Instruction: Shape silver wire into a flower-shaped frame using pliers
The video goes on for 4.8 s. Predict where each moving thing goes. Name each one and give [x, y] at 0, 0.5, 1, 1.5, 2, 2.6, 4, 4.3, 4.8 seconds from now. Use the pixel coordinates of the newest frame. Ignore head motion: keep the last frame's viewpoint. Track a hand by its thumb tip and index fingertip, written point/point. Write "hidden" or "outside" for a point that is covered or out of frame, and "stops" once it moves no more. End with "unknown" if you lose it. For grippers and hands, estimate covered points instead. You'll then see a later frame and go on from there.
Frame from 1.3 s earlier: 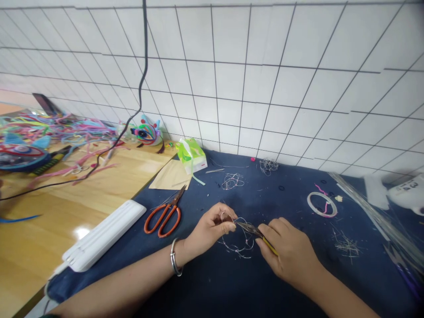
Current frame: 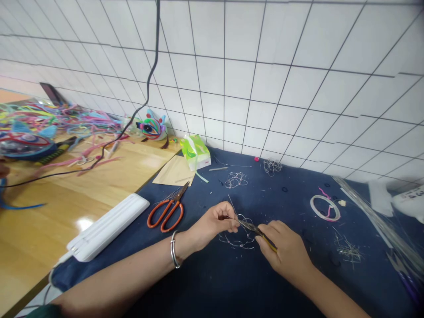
yellow-handled pliers: [258, 232] [256, 235] [260, 233] [258, 234] [258, 235] [258, 235] [267, 220] [269, 218] [269, 218]
silver wire flower frame: [238, 232] [240, 240] [242, 234] [242, 235] [242, 234] [242, 235] [242, 235] [243, 240] [242, 245]
left hand: [239, 223]/[236, 219] [241, 228]/[238, 224] [239, 222]/[235, 218] [240, 224]/[234, 220] [240, 224]/[233, 219] [239, 224]/[234, 221] [240, 221]/[240, 221] [242, 224]/[242, 225] [241, 225]/[243, 225]
right hand: [262, 238]/[257, 231] [262, 242]/[259, 230] [266, 242]/[263, 229] [265, 243]/[262, 229] [265, 242]/[262, 229] [264, 242]/[261, 229] [267, 228]/[263, 214] [256, 234]/[252, 226] [256, 233]/[249, 227]

